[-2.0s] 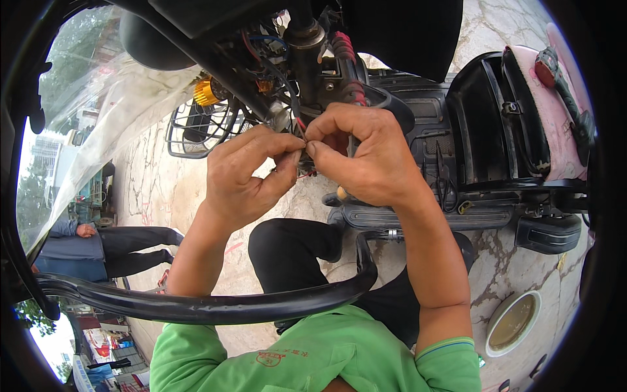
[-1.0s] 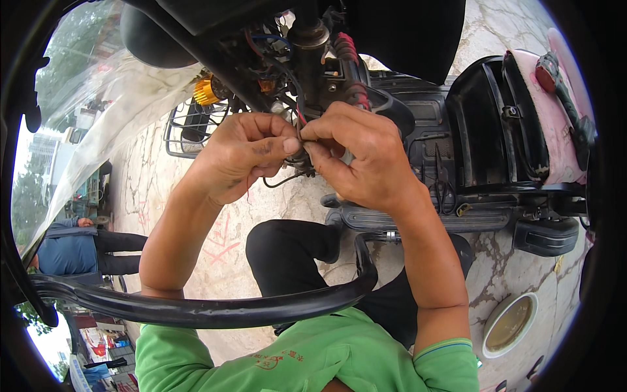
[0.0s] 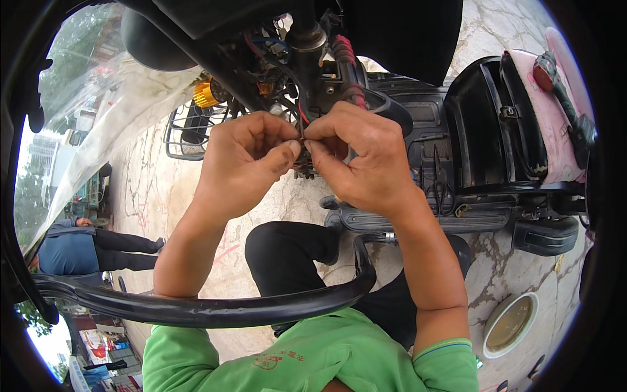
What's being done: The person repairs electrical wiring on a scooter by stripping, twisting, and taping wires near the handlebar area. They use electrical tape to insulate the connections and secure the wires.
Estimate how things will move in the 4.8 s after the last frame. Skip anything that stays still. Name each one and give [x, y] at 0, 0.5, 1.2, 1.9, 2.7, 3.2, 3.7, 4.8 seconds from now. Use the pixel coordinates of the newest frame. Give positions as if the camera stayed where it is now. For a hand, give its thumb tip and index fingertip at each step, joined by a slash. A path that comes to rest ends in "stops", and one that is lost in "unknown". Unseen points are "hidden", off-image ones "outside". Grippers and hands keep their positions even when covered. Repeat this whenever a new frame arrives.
red and black wire bundle: [302, 120] [299, 121] [301, 122] [309, 118] [303, 112] [303, 103] [310, 100] [316, 101]
roll of black electrical tape: [460, 210] [460, 210] [460, 210] [460, 210] [460, 210] [460, 210] hidden [400, 169]
left hand: [297, 147]/[295, 141] [290, 129]/[295, 143] [294, 145]/[292, 138] [298, 139]/[303, 129] [286, 129]/[305, 119] [277, 112]/[297, 100] [291, 97]/[299, 89] [420, 220]/[415, 200]
right hand: [317, 147]/[317, 141] [315, 148]/[316, 142] [313, 141]/[315, 135] [323, 141]/[322, 138] [320, 141]/[322, 131] [317, 131]/[321, 126] [450, 193]/[450, 188] [430, 221]/[438, 218]

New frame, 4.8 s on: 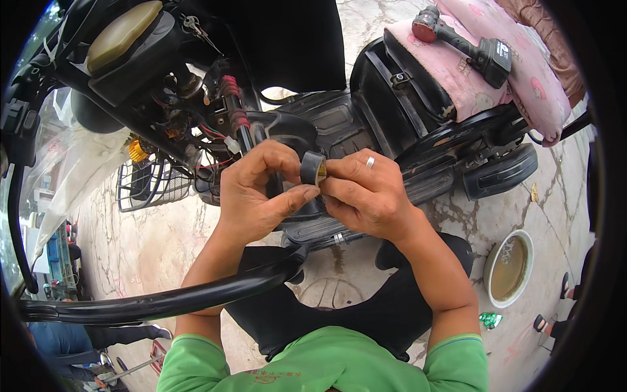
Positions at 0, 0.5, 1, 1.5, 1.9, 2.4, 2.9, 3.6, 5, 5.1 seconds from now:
roll of black electrical tape: [313, 169] [327, 182] [332, 183] [331, 186] [333, 190] [341, 196] [331, 194] [327, 196] [360, 182] [354, 188]
left hand: [313, 192]/[298, 176] [320, 189]/[316, 184] [321, 189]/[303, 150] [311, 191]/[306, 164] [303, 188]/[307, 176] [310, 192]/[304, 187] [298, 185]/[292, 182] [297, 173]/[300, 177] [326, 197]/[322, 160] [336, 203]/[330, 158]
right hand: [330, 193]/[328, 184] [332, 194]/[333, 171] [338, 197]/[337, 180] [328, 187]/[335, 179] [328, 192]/[337, 183] [320, 193]/[330, 180] [333, 197]/[338, 181] [326, 194]/[327, 175] [349, 160]/[354, 166] [344, 165]/[349, 172]

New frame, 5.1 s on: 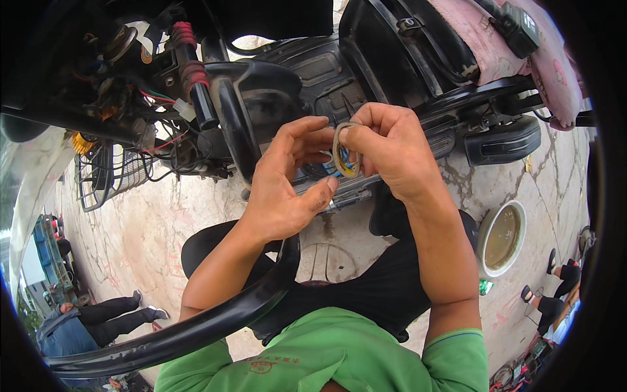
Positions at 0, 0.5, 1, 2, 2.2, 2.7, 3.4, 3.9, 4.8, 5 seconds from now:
roll of black electrical tape: [346, 150] [340, 157] [334, 160] [309, 156] [341, 183] [370, 192] [436, 177] [403, 136] stops
short strip of black tape: hidden hidden hidden hidden hidden hidden [361, 149] [309, 149] [253, 155] [238, 152]
left hand: [334, 183]/[323, 121] [321, 176]/[321, 141] [303, 176]/[304, 166] [290, 168]/[282, 169] [299, 174]/[294, 177] [327, 170]/[323, 170] [359, 147]/[353, 149] [309, 159]/[310, 145] [266, 164]/[262, 152] [245, 162]/[242, 151]
right hand: [344, 131]/[350, 140] [337, 140]/[343, 149] [328, 142]/[333, 155] [332, 167]/[335, 127] [326, 205]/[332, 179] [346, 206]/[358, 202] [415, 174]/[412, 174] [396, 143]/[397, 145] [264, 160]/[245, 109] [251, 157]/[229, 114]

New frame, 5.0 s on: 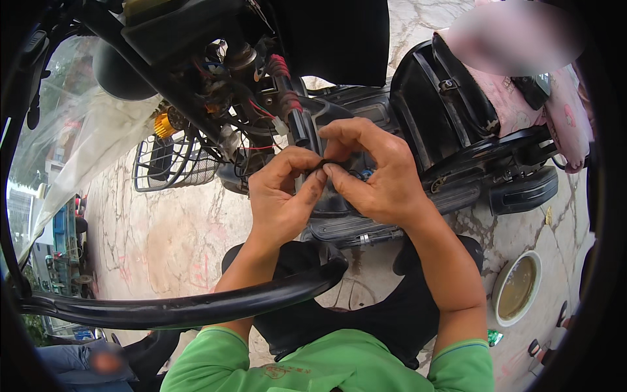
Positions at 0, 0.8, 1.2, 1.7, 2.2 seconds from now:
short strip of black tape: [322, 165] [291, 111] [272, 126] [274, 126] [294, 129]
left hand: [322, 175]/[322, 166] [258, 136]/[254, 121] [255, 117]/[254, 112] [252, 120]/[253, 117] [260, 120]/[260, 112]
right hand: [334, 169]/[327, 134] [299, 108]/[292, 82] [287, 122]/[275, 98] [291, 121]/[279, 99] [312, 121]/[293, 91]

